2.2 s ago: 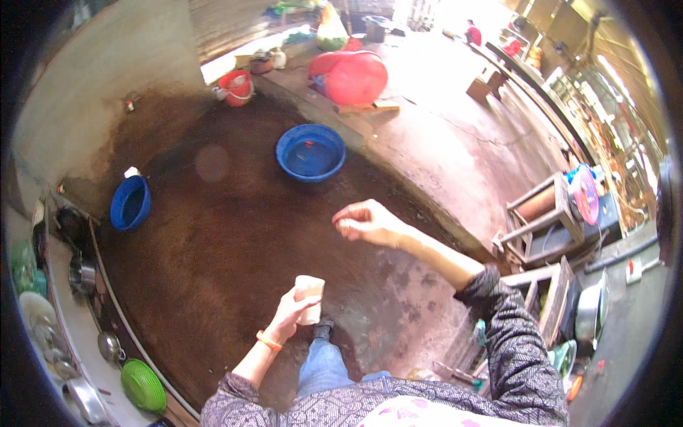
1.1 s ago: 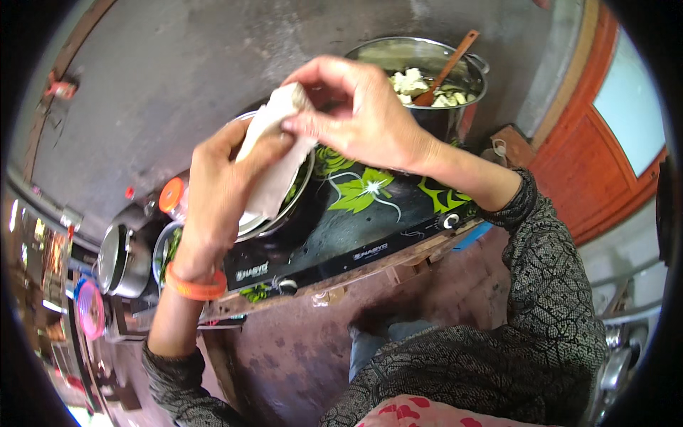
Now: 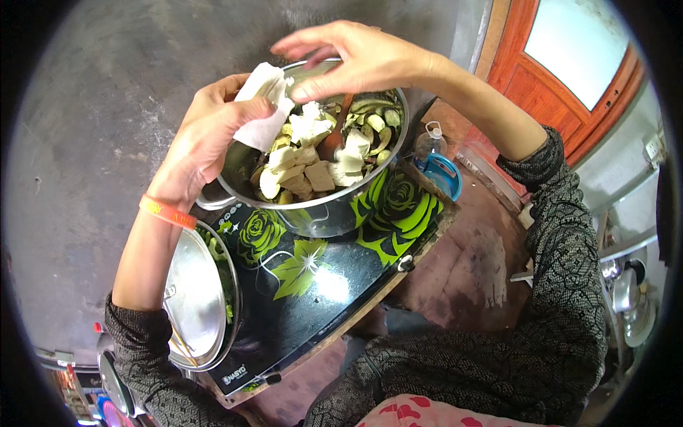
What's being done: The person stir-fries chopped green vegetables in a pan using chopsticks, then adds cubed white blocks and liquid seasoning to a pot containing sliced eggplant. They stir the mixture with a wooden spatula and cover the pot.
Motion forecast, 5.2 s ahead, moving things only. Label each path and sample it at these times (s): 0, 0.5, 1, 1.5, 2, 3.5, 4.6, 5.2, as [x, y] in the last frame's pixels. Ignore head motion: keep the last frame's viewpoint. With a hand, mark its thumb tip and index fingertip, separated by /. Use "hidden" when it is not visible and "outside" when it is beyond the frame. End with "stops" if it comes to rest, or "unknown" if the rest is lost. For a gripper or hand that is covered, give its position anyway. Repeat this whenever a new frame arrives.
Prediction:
white tofu block: [264, 105] [252, 113] [249, 105] [261, 110] [277, 140] hidden hidden hidden
fish sauce bottle: hidden hidden hidden hidden hidden [124, 338] [89, 391] [402, 234]
red bottle cap: [98, 327] [98, 327] [98, 327] [98, 327] [98, 327] [103, 301] hidden [55, 94]
left hand: [280, 100]/[269, 81] [264, 92]/[252, 99] [255, 101]/[239, 99] [273, 112]/[243, 75] [267, 119]/[240, 97] outside [124, 361]/[81, 327] unknown
right hand: [305, 103]/[285, 60] [284, 86]/[271, 58] [272, 103]/[268, 82] [270, 114]/[256, 105] [281, 92]/[269, 77] [112, 320]/[111, 302] unknown

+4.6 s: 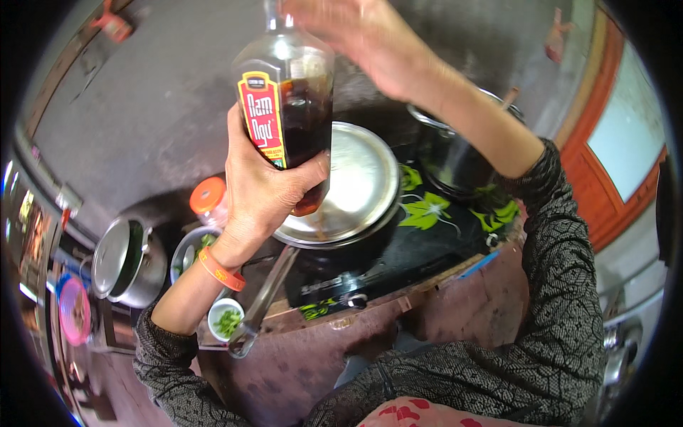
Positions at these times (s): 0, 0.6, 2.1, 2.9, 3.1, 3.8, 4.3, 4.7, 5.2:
fish sauce bottle: [288, 115] [539, 139] [552, 136] [553, 140] [547, 133] [567, 139] [532, 150] [477, 136] [215, 129]
red bottle cap: hidden [534, 50] [514, 85] [461, 55] [457, 57] [482, 64] [516, 64] [431, 26] [189, 81]
left hand: [322, 153]/[268, 103] [542, 51]/[530, 35] [523, 77]/[508, 89] [462, 41]/[456, 61] [461, 43]/[444, 64] [490, 54]/[477, 60] [517, 50]/[508, 54] [417, 10]/[409, 24] [109, 45]/[122, 38]
right hand: [275, 29]/[283, 5] [557, 161]/[539, 97] [565, 151]/[551, 109] [565, 152]/[546, 114] [559, 144]/[538, 106] [571, 144]/[559, 106] [553, 160]/[531, 105] [509, 161]/[468, 87] [210, 154]/[192, 85]

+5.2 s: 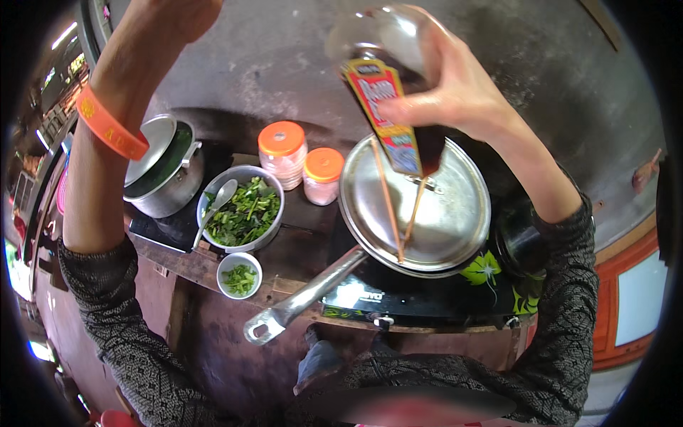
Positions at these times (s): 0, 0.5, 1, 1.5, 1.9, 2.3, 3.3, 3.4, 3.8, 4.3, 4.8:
fish sauce bottle: [391, 88] [222, 106] [239, 128] [241, 141] [242, 141] [242, 142] [251, 126] stops
red bottle cap: [390, 14] [194, 30] [236, 84] [243, 95] [244, 95] [245, 97] [237, 98] stops
small clear jar of white seasoning: [321, 184] [321, 184] [321, 184] [321, 184] [320, 182] [324, 184] [465, 96] [524, 129] [555, 208] [507, 283] [537, 262]
small orange jar lid: [323, 163] [323, 163] [323, 163] [323, 163] [329, 167] [329, 169] [525, 104] [567, 138] [629, 227] [551, 250] [562, 235]
small white plastic spoon: hidden hidden hidden hidden hidden hidden [482, 122] [528, 151] [527, 247] [512, 315] hidden
left hand: outside [191, 19]/[199, 8] [241, 85]/[241, 77] [249, 94]/[249, 87] [245, 95]/[247, 84] [250, 96]/[250, 88] [424, 54]/[421, 64] [496, 83]/[478, 90] [541, 169]/[548, 192] [500, 244]/[526, 245] [530, 230]/[531, 230]
right hand: [386, 116]/[378, 20] [214, 110]/[225, 67] [243, 143]/[254, 113] [259, 140]/[275, 119] [323, 195]/[325, 156] [329, 190]/[324, 153] [537, 66]/[498, 49] [579, 111]/[549, 84] [628, 227]/[626, 188] [598, 245]/[581, 220] [561, 294]/[555, 290]

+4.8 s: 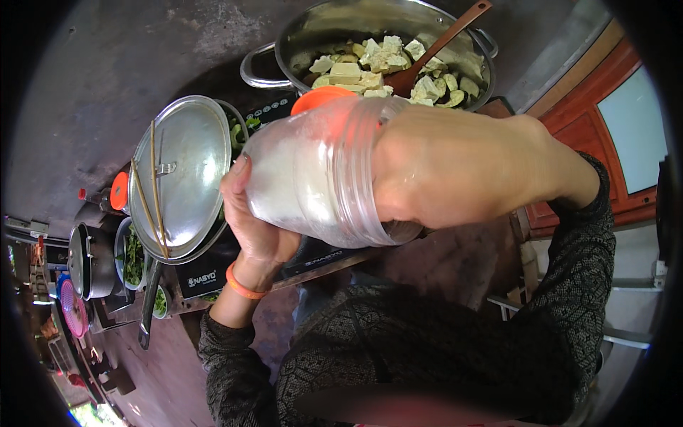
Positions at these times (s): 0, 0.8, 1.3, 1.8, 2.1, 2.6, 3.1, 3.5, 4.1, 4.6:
small clear jar of white seasoning: [320, 171] [320, 29] [359, 11] outside outside outside outside outside outside [283, 1]
small orange jar lid: [323, 105] outside outside outside outside outside outside outside outside outside
small white plastic spoon: hidden hidden hidden outside outside outside outside outside [435, 22] [431, 10]
left hand: [225, 157]/[283, 129] [199, 10]/[253, 8] outside outside outside outside outside outside outside outside
right hand: [402, 207]/[377, 206] outside outside outside outside outside outside outside outside/[439, 4] outside

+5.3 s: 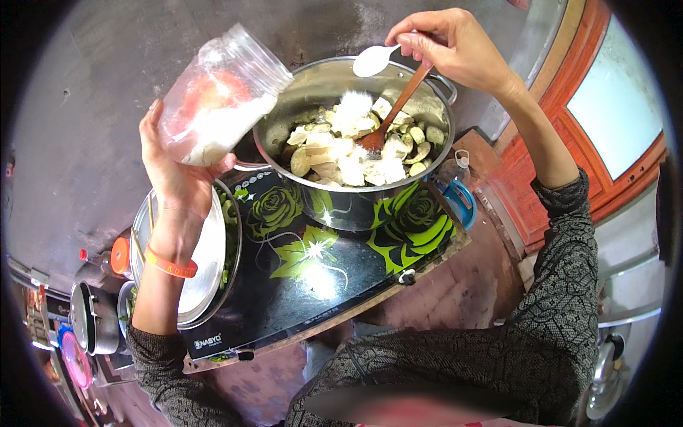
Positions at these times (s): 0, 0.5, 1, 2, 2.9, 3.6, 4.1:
small clear jar of white seasoning: [222, 98] [209, 114] [152, 200] [96, 277] [129, 284] hidden hidden
small orange jar lid: [213, 98] [221, 95] [76, 156] [81, 262] [122, 272] hidden hidden
left hand: [150, 103]/[193, 99] [127, 164]/[182, 125] [91, 265]/[133, 211] [93, 302]/[83, 296] [124, 351]/[114, 333] [241, 297]/[256, 286] [215, 158]/[218, 149]
right hand: [400, 28]/[387, 33] [274, 2]/[248, 10] [80, 109]/[84, 113] [69, 272]/[77, 256] [113, 256]/[114, 237] [446, 60]/[454, 73] [402, 136]/[403, 121]

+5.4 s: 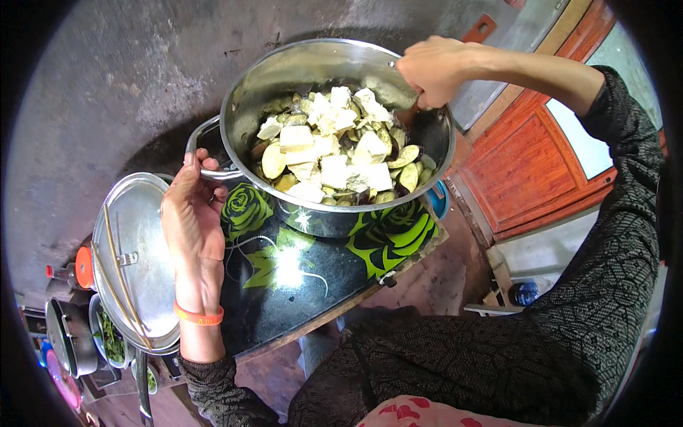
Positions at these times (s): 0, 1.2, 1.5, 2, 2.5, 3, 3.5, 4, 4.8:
wooden spatula: [443, 70] [387, 44] [347, 46] [383, 71] [402, 60] [397, 90] [374, 118] [379, 48] [425, 135]
right hand: [431, 104]/[432, 90] [388, 45]/[397, 33] [343, 64]/[349, 51] [383, 84]/[393, 67] [392, 82]/[391, 69] [423, 99]/[440, 81] [371, 134]/[378, 124] [392, 42]/[407, 28] [394, 171]/[414, 160]

